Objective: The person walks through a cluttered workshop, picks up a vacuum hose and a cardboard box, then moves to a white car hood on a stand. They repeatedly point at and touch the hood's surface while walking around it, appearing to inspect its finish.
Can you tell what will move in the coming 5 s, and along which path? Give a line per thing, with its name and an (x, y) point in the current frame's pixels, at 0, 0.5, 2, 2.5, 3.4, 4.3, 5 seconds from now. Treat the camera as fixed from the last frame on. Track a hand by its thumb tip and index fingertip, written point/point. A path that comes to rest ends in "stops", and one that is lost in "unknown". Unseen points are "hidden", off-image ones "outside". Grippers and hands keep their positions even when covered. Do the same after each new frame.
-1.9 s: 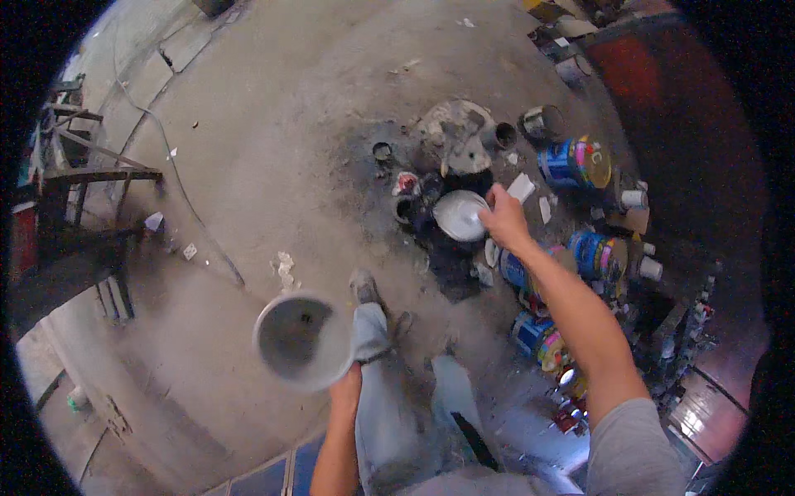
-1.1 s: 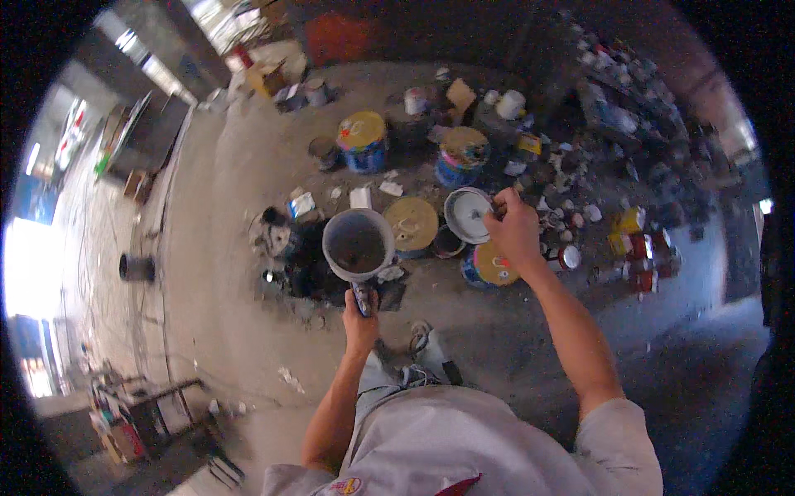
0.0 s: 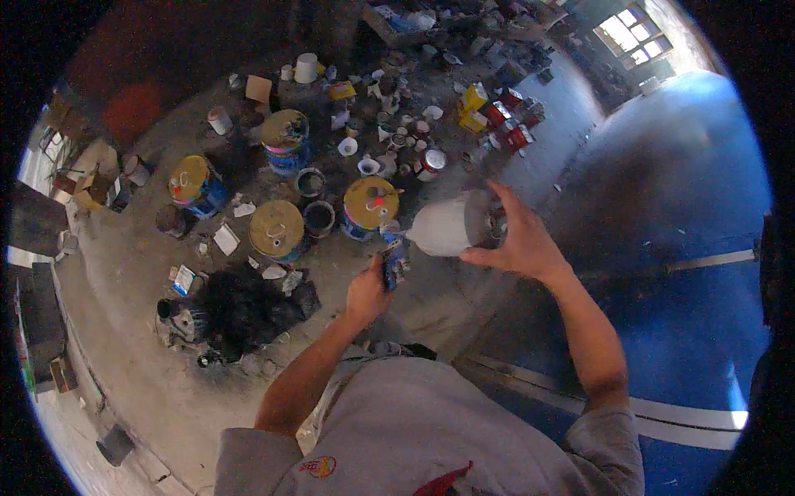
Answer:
blue spray gun with white cup: (435, 233) (447, 245) (580, 146) (599, 154) (599, 134) (590, 75) (506, 14)
round gray cup lid: (486, 221) (497, 246) (587, 127) (624, 149) (616, 144) (604, 71) (512, 4)
black air hose: hidden hidden hidden hidden hidden (539, 130) (520, 136)
left hand: (387, 290)/(378, 256) (397, 291)/(392, 265) (533, 190)/(527, 181) (559, 186)/(558, 171) (558, 152)/(561, 135) (547, 130)/(539, 133) (512, 107)/(506, 116)
right hand: (471, 257)/(497, 180) (499, 227)/(509, 224) (494, 228)/(495, 216) (538, 209)/(544, 197) (562, 148)/(560, 150) (564, 97)/(562, 97) (491, 41)/(491, 44)

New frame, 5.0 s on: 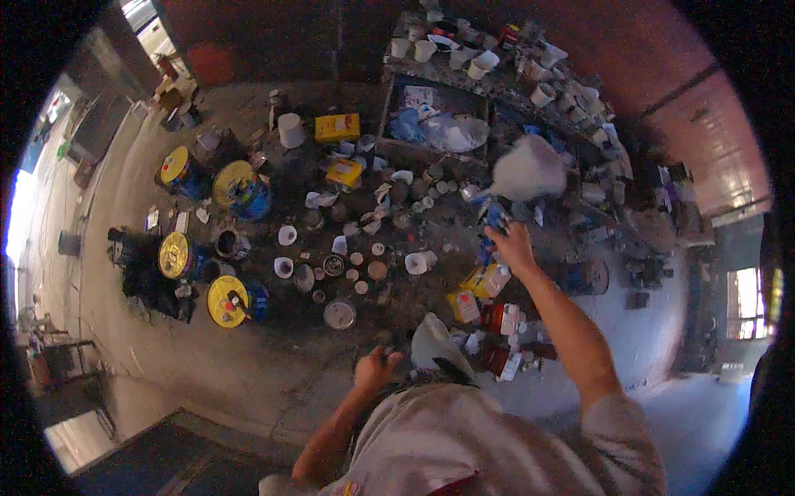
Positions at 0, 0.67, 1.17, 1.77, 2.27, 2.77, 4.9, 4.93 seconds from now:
blue spray gun with white cup: (511, 185) (385, 132) (386, 130) (386, 130) (386, 130) (386, 130) hidden hidden
round gray cup lid: (542, 165) (373, 127) (380, 128) (380, 128) (380, 128) (380, 128) hidden hidden
black air hose: (383, 393) (375, 400) (396, 396) (391, 387) (367, 424) (229, 448) (153, 389) (152, 388)
paintbrush with pale handle: hidden (374, 217) (374, 217) (370, 227) (398, 215) (346, 285) (119, 265) (120, 265)
left hand: (397, 354)/(385, 356) (380, 428)/(393, 428) (409, 412)/(413, 419) (414, 426)/(424, 431) (303, 442)/(318, 450) outside (116, 408)/(117, 411) (115, 406)/(117, 410)
right hand: (485, 228)/(492, 232) (422, 155)/(423, 147) (417, 206)/(416, 198) (399, 218)/(394, 214) (411, 225)/(413, 212) (366, 299)/(372, 287) (126, 260)/(128, 254) (127, 259)/(129, 254)

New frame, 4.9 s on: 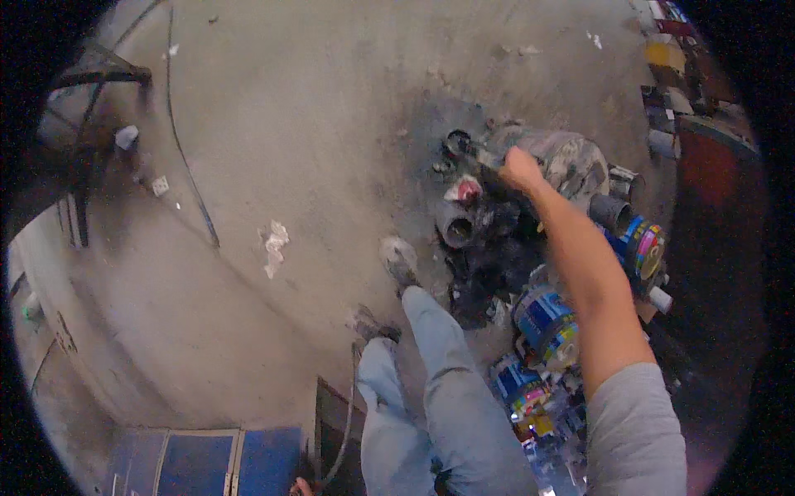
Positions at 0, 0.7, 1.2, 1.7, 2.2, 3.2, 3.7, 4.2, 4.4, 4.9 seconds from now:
black air hose: (349, 415) (356, 424) (361, 423) (360, 416) (291, 309) (318, 321) stops
left hand: (299, 481)/(305, 488) (303, 472)/(307, 478) (303, 471)/(314, 478) (307, 468)/(314, 473) (218, 369)/(223, 370) (413, 466)/(402, 466) outside outside outside outside
right hand: (506, 172)/(512, 164) (499, 186)/(499, 178) (507, 157)/(506, 150) (499, 162)/(494, 149) (491, 347)/(502, 330) (488, 430)/(487, 431) (521, 396)/(520, 398) (508, 408)/(510, 405) (502, 403)/(506, 400) (505, 398)/(511, 396)

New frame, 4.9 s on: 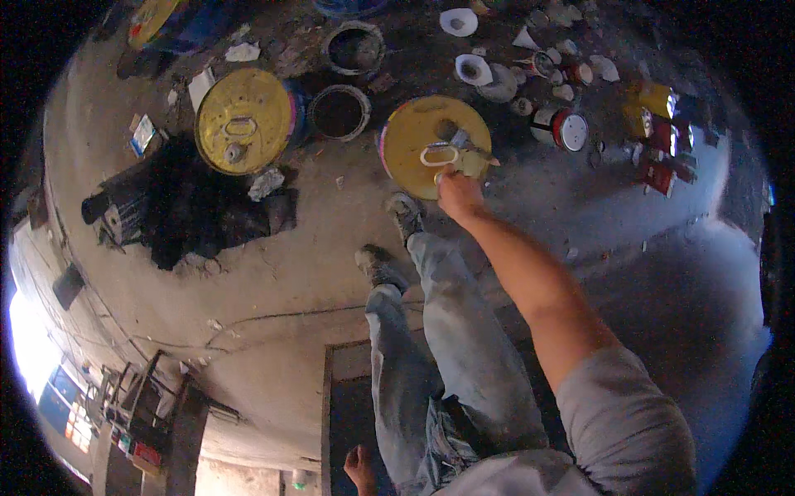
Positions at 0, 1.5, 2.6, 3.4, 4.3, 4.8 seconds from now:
left hand: (359, 448)/(364, 451) (539, 240)/(518, 231) (686, 149)/(673, 143) (567, 320)/(565, 321) (463, 364)/(461, 360) (360, 370)/(371, 365)
right hand: (437, 183)/(454, 166) (610, 306)/(603, 307) (679, 250)/(679, 251) (646, 141)/(644, 131) (504, 179)/(498, 172) (188, 389)/(184, 379)

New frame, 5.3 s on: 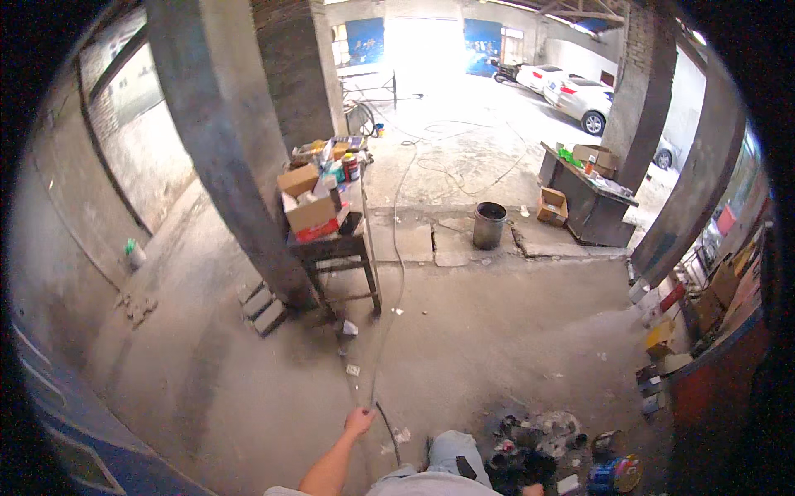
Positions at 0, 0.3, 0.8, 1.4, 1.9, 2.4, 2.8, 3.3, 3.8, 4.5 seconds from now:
left hand: (374, 413)/(367, 414) (378, 358)/(372, 361) (379, 353)/(373, 360) (411, 186)/(407, 190) (413, 203)/(409, 207) (441, 142)/(437, 146) (446, 136)/(442, 139) (455, 132)/(452, 136) (454, 107)/(452, 110) (480, 121)/(482, 123)
right hand: (519, 495)/outside (503, 429)/(506, 432) (463, 219)/(464, 223) (512, 264)/(513, 267) (477, 155)/(479, 159) (501, 167)/(502, 169) (503, 166)/(506, 168) (492, 115)/(492, 116) (502, 129)/(503, 130) (496, 114)/(498, 116)

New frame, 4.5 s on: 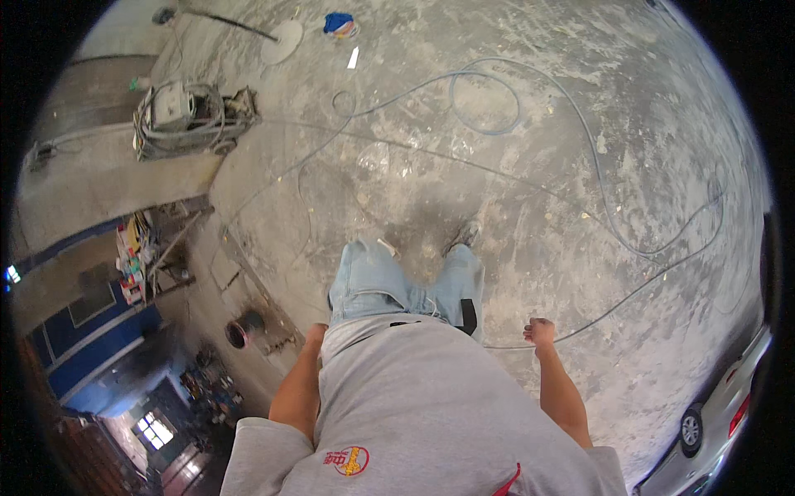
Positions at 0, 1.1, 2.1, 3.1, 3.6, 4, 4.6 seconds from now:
left hand: (329, 327)/(326, 330) (511, 140)/(498, 136) (575, 39)/(564, 45) outside unknown
right hand: (531, 320)/(529, 322) (585, 298)/(582, 300) (696, 105)/(696, 107) unknown

